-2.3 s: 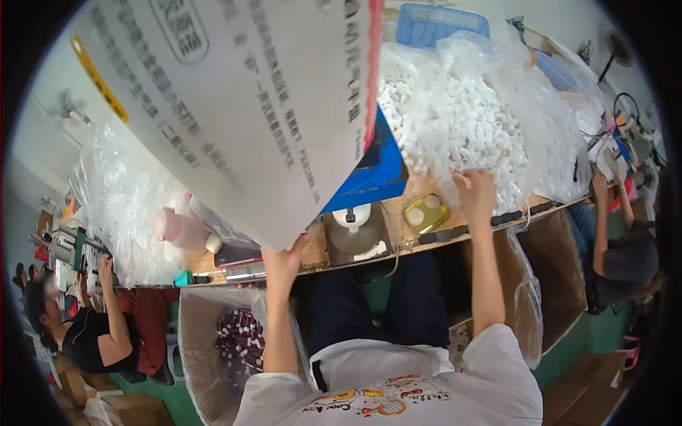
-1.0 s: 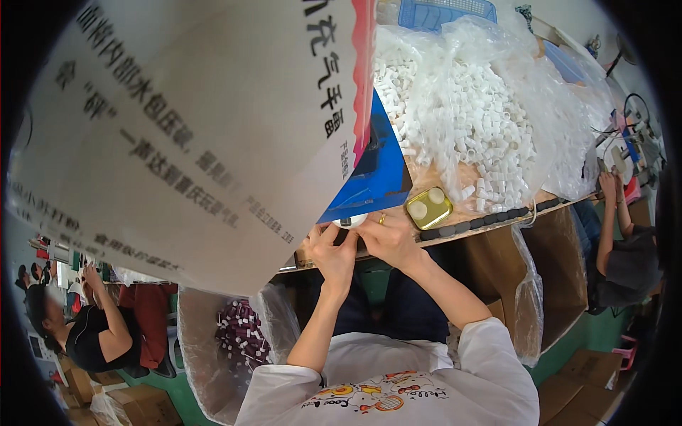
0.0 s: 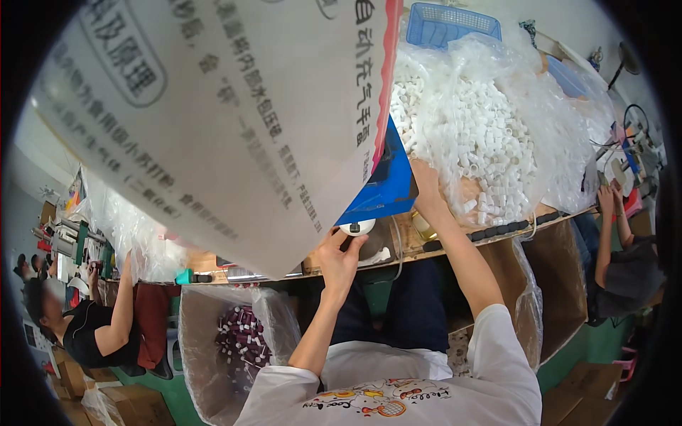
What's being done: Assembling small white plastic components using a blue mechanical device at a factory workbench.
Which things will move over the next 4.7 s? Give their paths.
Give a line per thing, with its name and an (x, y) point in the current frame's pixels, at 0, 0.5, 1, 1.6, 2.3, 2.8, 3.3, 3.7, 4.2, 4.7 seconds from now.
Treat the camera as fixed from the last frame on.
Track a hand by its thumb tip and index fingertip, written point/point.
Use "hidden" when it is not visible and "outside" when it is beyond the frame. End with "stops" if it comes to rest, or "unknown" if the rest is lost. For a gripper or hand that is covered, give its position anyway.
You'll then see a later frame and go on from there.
left hand: (367, 235)/(357, 223) (263, 271)/(252, 258) (303, 212)/(294, 206) (362, 238)/(359, 223) (361, 237)/(355, 226) (363, 235)/(356, 226) (359, 235)/(355, 227) (364, 241)/(357, 225) (275, 294)/(266, 283) (316, 219)/(303, 212)
right hand: (403, 173)/(405, 171) (366, 230)/(364, 213) (362, 234)/(358, 222) (471, 201)/(465, 194) (488, 206)/(481, 188) (425, 214)/(426, 210) (366, 230)/(364, 226) (400, 178)/(396, 168) (374, 227)/(373, 217) (353, 236)/(356, 231)

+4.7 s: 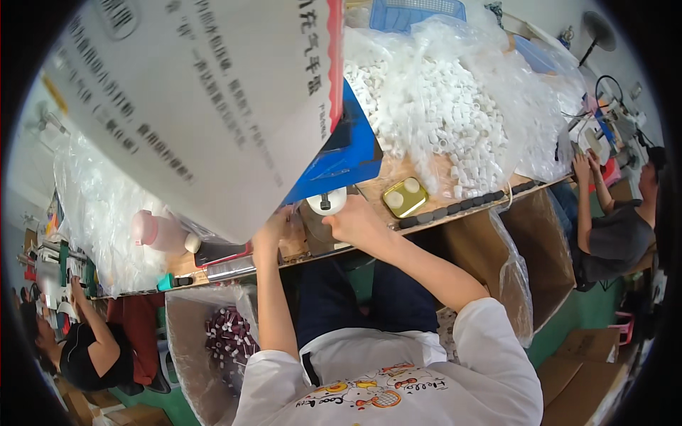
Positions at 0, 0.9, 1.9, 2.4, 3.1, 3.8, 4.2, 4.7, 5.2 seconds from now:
left hand: (288, 209)/(275, 203) (335, 220)/(327, 212) (342, 219)/(329, 210) (334, 219)/(328, 213) (335, 220)/(328, 210) (331, 227)/(325, 210) (324, 225)/(314, 207) (335, 221)/(329, 213) (230, 328)/(214, 317)
right hand: (327, 221)/(329, 216) (410, 198)/(408, 196) (372, 147)/(372, 144) (364, 156)/(365, 151) (365, 160)/(360, 152) (366, 160)/(360, 152) (370, 165)/(366, 155) (348, 194)/(345, 185) (336, 211)/(333, 202)

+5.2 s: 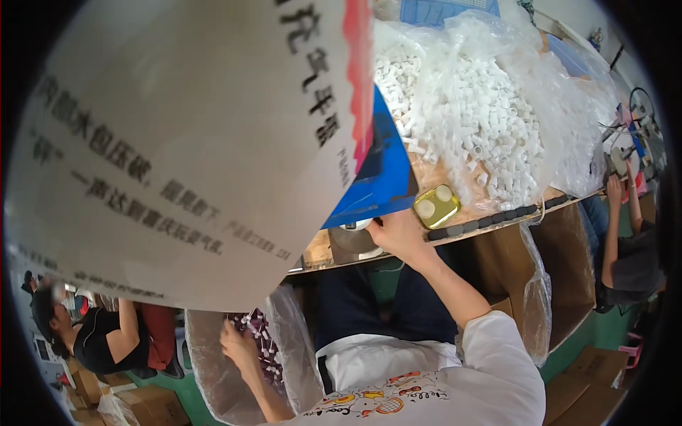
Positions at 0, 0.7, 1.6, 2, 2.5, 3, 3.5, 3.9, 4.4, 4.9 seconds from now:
left hand: (247, 326)/(232, 314) (290, 220)/(278, 213) (358, 232)/(354, 217) (363, 229)/(355, 216) (361, 231)/(353, 221) (357, 229)/(352, 216) (263, 313)/(248, 299) (307, 222)/(309, 204) (341, 249)/(332, 228) (366, 230)/(359, 215)
right hand: (362, 219)/(359, 209) (477, 167)/(475, 164) (423, 211)/(424, 203) (367, 230)/(359, 225) (392, 166)/(391, 161) (395, 170)/(393, 159) (364, 218)/(359, 204) (355, 229)/(352, 221) (482, 177)/(477, 172) (449, 196)/(447, 186)

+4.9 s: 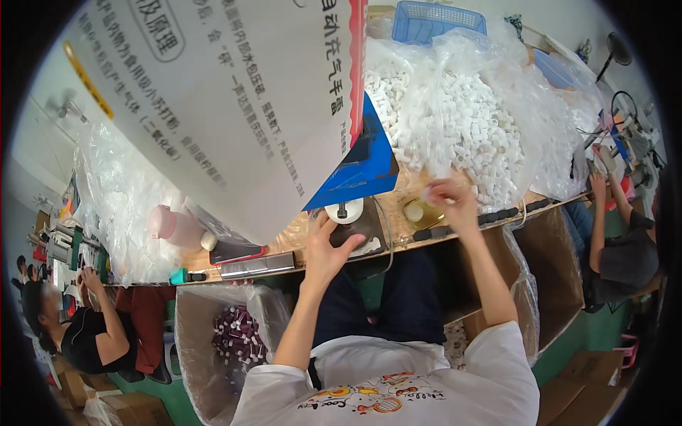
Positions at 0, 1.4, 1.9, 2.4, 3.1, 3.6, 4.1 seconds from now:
small purple plastic tube: hidden hidden hidden hidden hidden (313, 235) (327, 225)
left hand: (357, 230)/(351, 215) (355, 227)/(348, 216) (323, 246)/(315, 236) (277, 224)/(278, 213) (308, 248)/(300, 230) (335, 224)/(325, 208) (353, 221)/(343, 216)
right hand: (435, 201)/(433, 191) (400, 163)/(402, 160) (390, 178)/(383, 169) (389, 177)/(386, 171) (354, 217)/(350, 209) (347, 226)/(346, 218) (477, 211)/(468, 206)

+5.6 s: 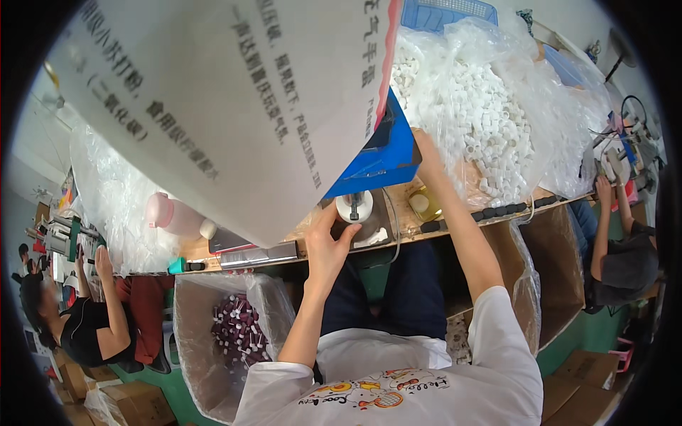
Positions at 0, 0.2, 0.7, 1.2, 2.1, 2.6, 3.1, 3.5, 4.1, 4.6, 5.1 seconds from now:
small purple plastic tube: hidden hidden hidden hidden hidden hidden hidden (301, 222) (343, 249) (340, 224) (336, 224)
small white plastic cap: hidden hidden hidden hidden hidden hidden hidden (410, 203) (419, 203) (384, 203) hidden
left hand: (358, 224)/(346, 209) (358, 216)/(350, 211) (358, 219)/(350, 210) (349, 223)/(345, 217) (264, 179)/(262, 169) (258, 191)/(255, 181) (272, 188)/(269, 178) (294, 221)/(285, 227) (354, 254)/(348, 234) (360, 220)/(351, 209) (358, 219)/(348, 206)
right hand: (406, 144)/(404, 142) (403, 149)/(401, 147) (384, 166)/(387, 162) (375, 192)/(374, 186) (431, 191)/(431, 181) (490, 146)/(494, 136) (492, 158)/(492, 145) (413, 210)/(412, 195) (423, 207)/(424, 196) (394, 208)/(393, 195) (387, 182)/(382, 170)

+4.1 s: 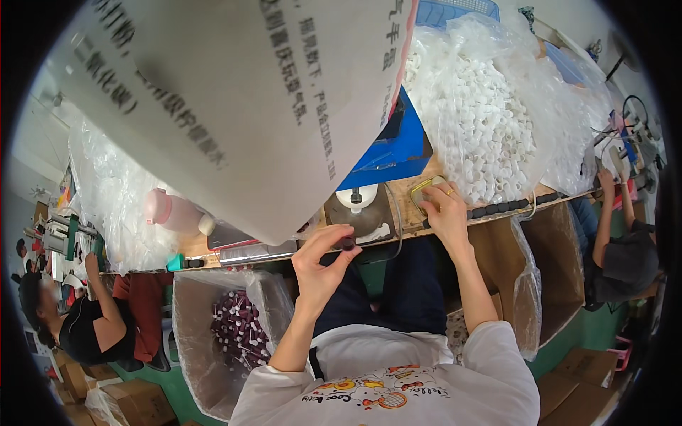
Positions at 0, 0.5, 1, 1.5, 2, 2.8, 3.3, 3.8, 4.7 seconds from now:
small purple plastic tube: (346, 244) (342, 219) (338, 219) (338, 222) hidden hidden hidden hidden hidden
small purple plastic tube: hidden hidden hidden hidden hidden (293, 212) (311, 210) (341, 215) (339, 213)
small white plastic cap: (422, 198) (388, 198) hidden hidden hidden hidden hidden hidden hidden
small white plastic cap: hidden hidden hidden hidden hidden hidden (473, 176) (435, 188) hidden
left hand: (357, 249)/(352, 228) (363, 214)/(354, 203) (361, 213)/(351, 200) (358, 224)/(337, 196) (344, 205)/(337, 193) (295, 219)/(290, 202) (319, 220)/(310, 191) (356, 214)/(353, 200) (361, 216)/(352, 204)
right hand: (427, 202)/(427, 191) (398, 202)/(397, 189) (391, 176)/(386, 164) (406, 140)/(404, 135) (370, 185)/(367, 179) (365, 209)/(363, 200) (460, 175)/(463, 173) (440, 194)/(442, 190) (392, 167)/(386, 157)

